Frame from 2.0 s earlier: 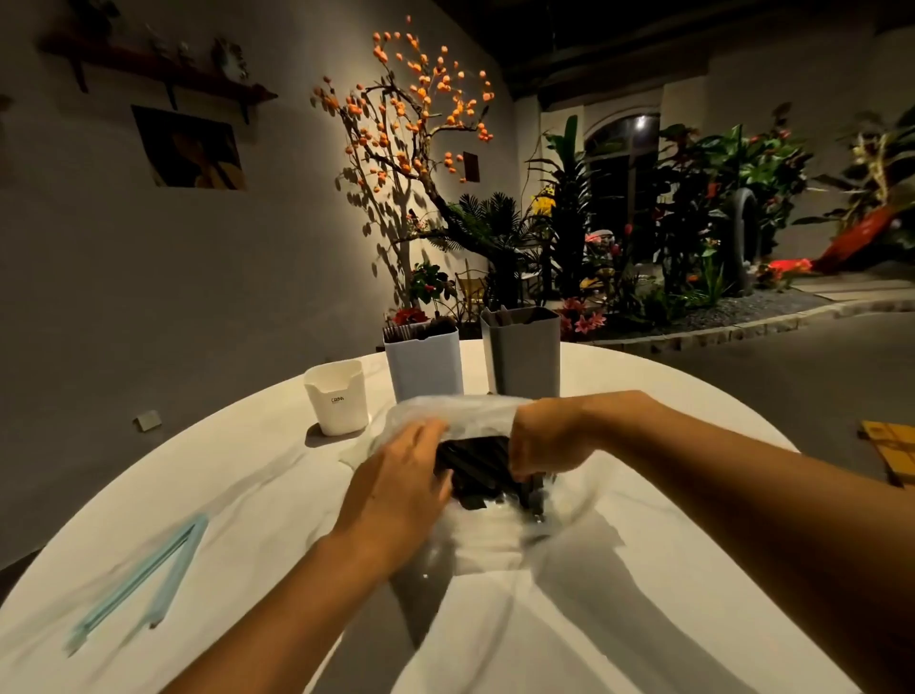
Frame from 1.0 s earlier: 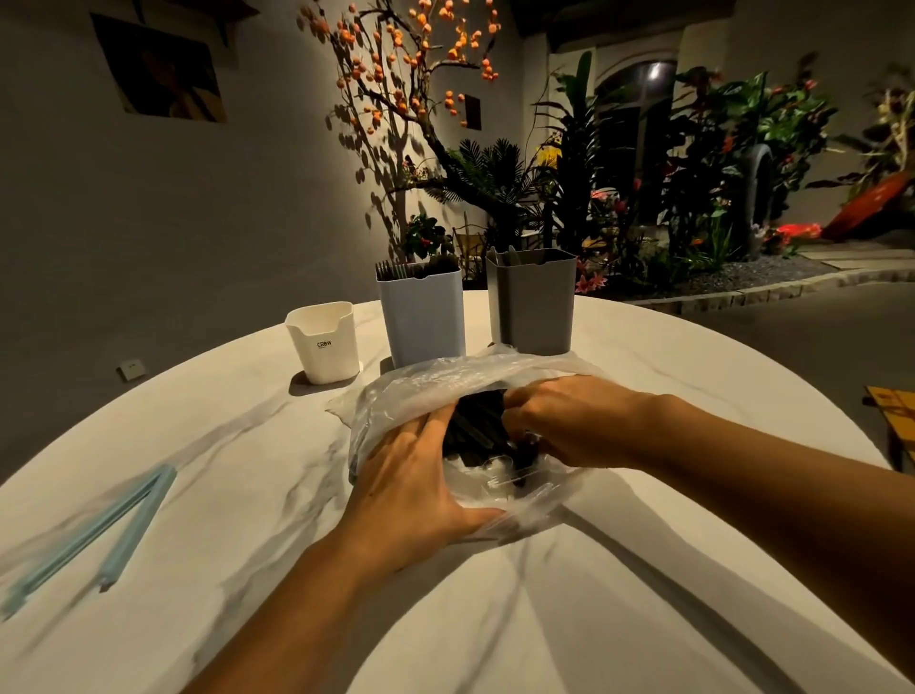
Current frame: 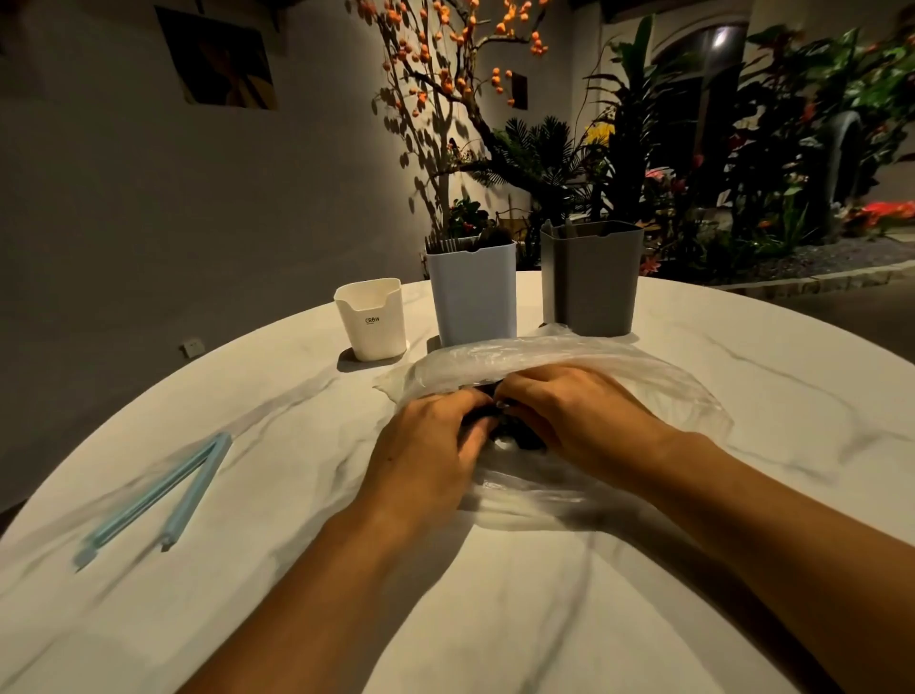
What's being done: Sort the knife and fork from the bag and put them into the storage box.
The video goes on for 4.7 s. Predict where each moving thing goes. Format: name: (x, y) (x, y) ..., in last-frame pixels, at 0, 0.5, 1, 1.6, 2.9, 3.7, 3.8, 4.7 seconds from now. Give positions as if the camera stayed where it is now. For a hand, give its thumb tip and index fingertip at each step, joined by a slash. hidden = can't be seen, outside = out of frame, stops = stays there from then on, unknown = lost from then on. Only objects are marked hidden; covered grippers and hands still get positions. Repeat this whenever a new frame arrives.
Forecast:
black plastic fork: hidden hidden hidden hidden hidden (507, 395) (514, 403) (477, 312)
black plastic fork: hidden hidden (555, 329) (633, 401) hidden (564, 343) (566, 344) (532, 364)
clear plastic spoon: hidden hidden hidden hidden hidden (517, 434) (522, 464) (508, 377)
left hand: (492, 413)/(497, 387) (480, 406)/(484, 382) (445, 423)/(454, 400) (487, 420)/(484, 388) (493, 400)/(501, 404) (465, 409)/(486, 421) (477, 422)/(499, 429) (479, 360)/(498, 355)
right hand: (508, 428)/(487, 393) (512, 433)/(504, 376) (550, 317)/(545, 299) (487, 436)/(467, 408) (504, 397)/(478, 371) (556, 323)/(543, 327) (562, 315)/(547, 321) (551, 294)/(520, 310)

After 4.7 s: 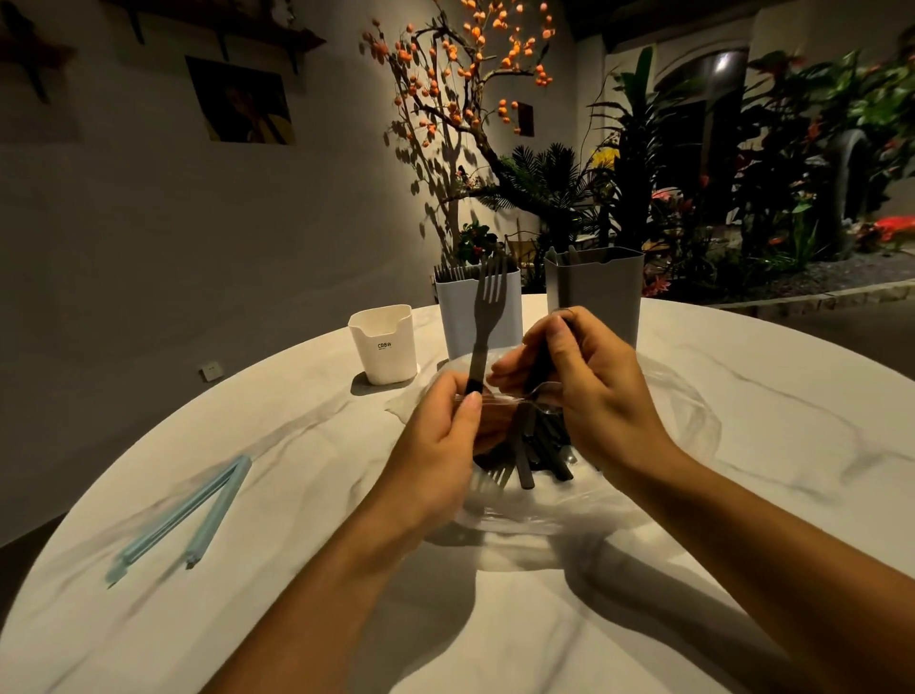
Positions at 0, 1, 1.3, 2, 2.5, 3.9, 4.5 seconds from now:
black plastic fork: (482, 341) (428, 342) (397, 361) (474, 361) (511, 381) (460, 363) (390, 366)
black plastic fork: (533, 389) (459, 397) (430, 398) (486, 418) (492, 446) (544, 404) (495, 418)
clear plastic spoon: (512, 402) (499, 381) (501, 427) (512, 396) (513, 426) (448, 374) (377, 389)
left hand: (484, 386)/(502, 381) (456, 371)/(467, 367) (423, 376)/(439, 377) (487, 388)/(508, 400) (496, 387)/(539, 422) (463, 381)/(491, 405) (404, 377)/(423, 397)
right hand: (550, 324)/(521, 339) (535, 340)/(504, 363) (515, 390)/(503, 367) (529, 356)/(526, 349) (516, 377)/(509, 364) (514, 367)/(501, 380) (524, 421)/(518, 400)

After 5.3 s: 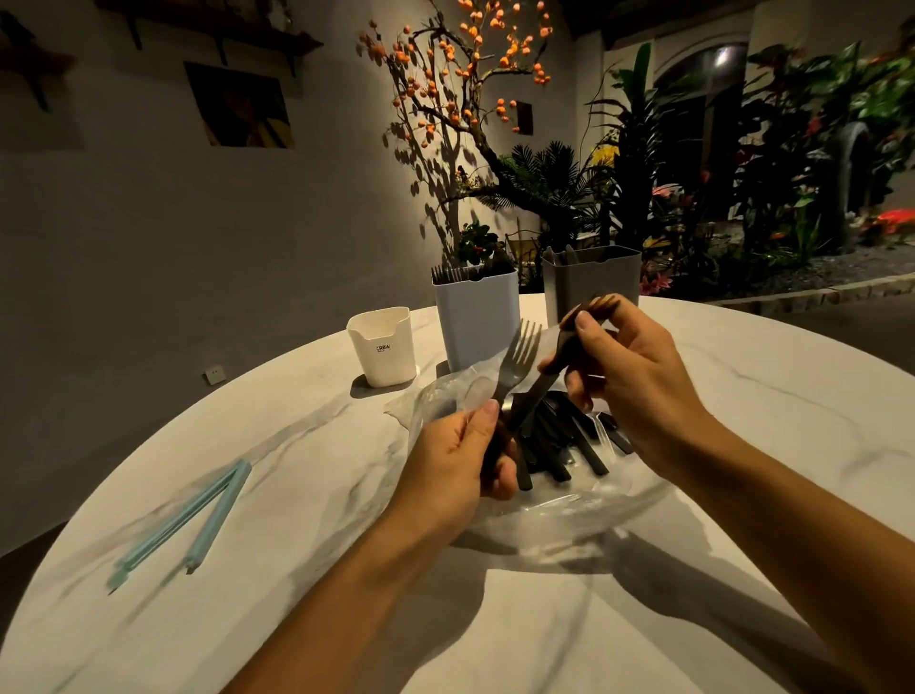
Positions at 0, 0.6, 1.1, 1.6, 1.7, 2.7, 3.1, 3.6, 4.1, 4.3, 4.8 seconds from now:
black plastic fork: (499, 398) (493, 377) (479, 319) (467, 260) (473, 253) hidden hidden hidden hidden hidden hidden
black plastic fork: (549, 375) (512, 388) (482, 322) (470, 262) (475, 253) hidden hidden hidden hidden hidden hidden
clear plastic spoon: (476, 403) (473, 392) (452, 300) (440, 228) (409, 229) (397, 296) (373, 279) (374, 332) hidden hidden hidden
left hand: (494, 397)/(517, 442) (494, 382)/(528, 433) (468, 292)/(503, 331) (450, 224)/(484, 258) (417, 230)/(449, 258) (383, 276)/(412, 309) (319, 298)/(345, 308) (309, 319)/(328, 330) (338, 296)/(349, 299) (364, 291)/(379, 295) (516, 445)/(527, 453)
right hand: (582, 316)/(562, 328) (508, 342)/(517, 288) (470, 254)/(474, 224) (479, 196)/(463, 161) (488, 187)/(474, 156) (396, 289)/(387, 276) (384, 254)/(373, 243) (383, 323)/(370, 318) (394, 278)/(381, 284) (403, 286)/(394, 289) (511, 424)/(515, 443)

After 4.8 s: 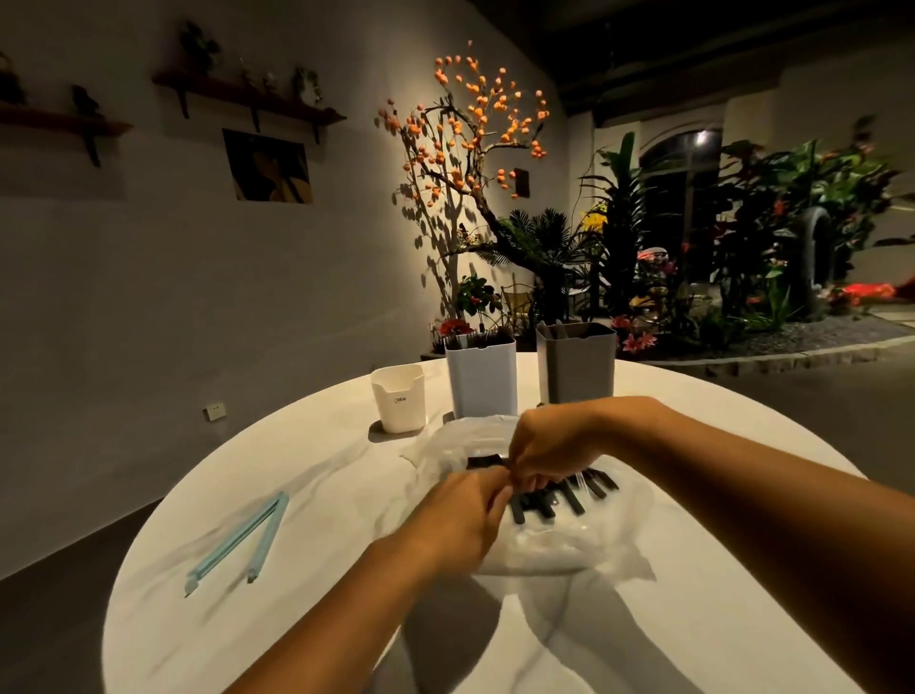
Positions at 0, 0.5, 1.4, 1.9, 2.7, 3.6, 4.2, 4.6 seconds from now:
translucent plastic bag: (532, 501) (522, 497) (505, 508) (506, 497) (499, 503) (497, 501) stops
left hand: (516, 486)/(523, 492) (520, 504)/(489, 398) (509, 495)/(480, 441) (446, 482)/(455, 442) (439, 545)/(457, 462) (454, 475)/(450, 454) (461, 476)/(469, 464) (504, 556)/(490, 463)
right hand: (512, 470)/(514, 485) (550, 481)/(531, 472) (462, 508)/(458, 451) (497, 542)/(462, 503) (544, 534)/(515, 471) (528, 510)/(506, 469) (503, 531)/(468, 495) (519, 538)/(495, 504)

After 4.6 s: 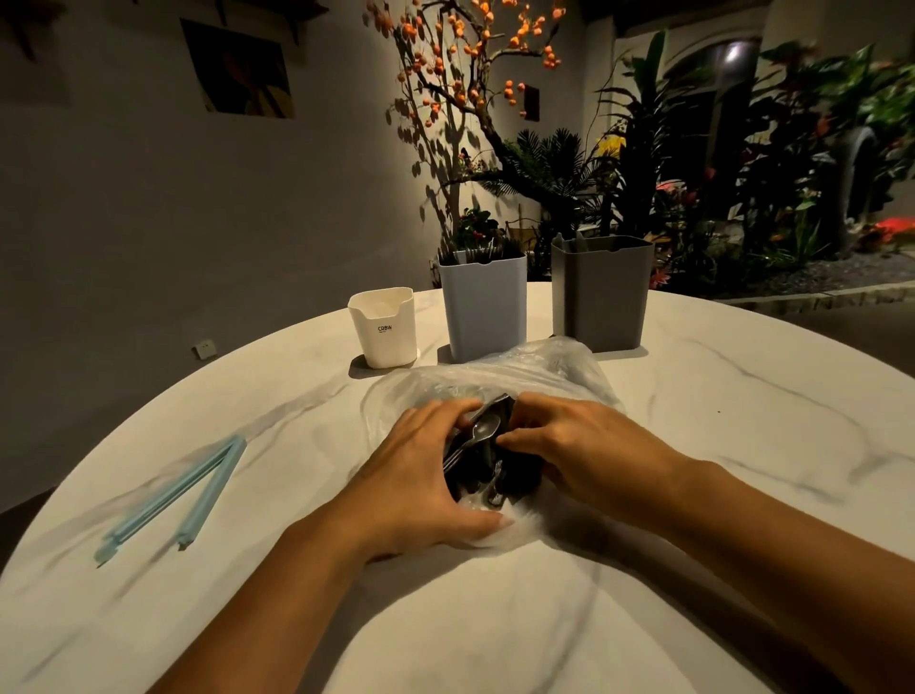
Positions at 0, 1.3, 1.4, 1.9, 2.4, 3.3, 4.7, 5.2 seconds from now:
black plastic fork: hidden (439, 397) (420, 380) (428, 379) (459, 383) (484, 317) (485, 261) (505, 175)
black plastic knife: hidden (436, 400) (416, 382) (424, 381) (463, 387) (501, 319) (576, 238) hidden
left hand: (509, 521)/(491, 401) (467, 399)/(479, 386) (433, 366)/(455, 374) (402, 353)/(444, 360) (352, 343)/(340, 356) (494, 301)/(506, 321) (479, 239)/(501, 239) (443, 231)/(456, 225)
right hand: (528, 495)/(497, 453) (489, 425)/(477, 377) (504, 410)/(493, 371) (498, 413)/(498, 362) (516, 394)/(513, 357) (512, 282)/(527, 221) (571, 231)/(570, 213) (543, 125)/(549, 102)

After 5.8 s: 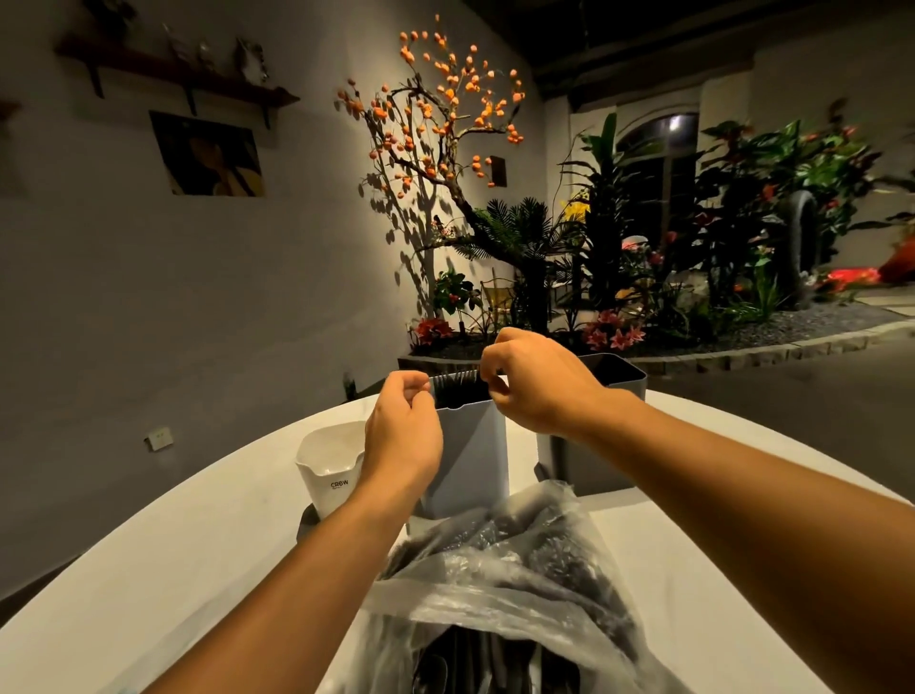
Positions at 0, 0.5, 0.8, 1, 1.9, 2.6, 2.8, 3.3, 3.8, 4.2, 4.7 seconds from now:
translucent plastic bag: (503, 604) (503, 604) (503, 604) (503, 604) (477, 645) (475, 662) (475, 675) outside outside stops
black plastic fork: hidden hidden hidden hidden hidden hidden hidden hidden outside (331, 681) (336, 664)
left hand: (414, 387)/(428, 374) (434, 439)/(463, 424) (387, 593)/(414, 587) outside (378, 674)/(413, 656) outside/(400, 680) outside/(403, 682) outside/(405, 658) outside/(435, 660) (331, 678)/(364, 643) (289, 661)/(319, 639)
right hand: (486, 381)/(484, 378) (502, 444)/(488, 450) (475, 668)/(464, 661) outside outside outside outside outside/(431, 687) outside/(421, 691) (471, 686)/(475, 644) (476, 653)/(462, 639)

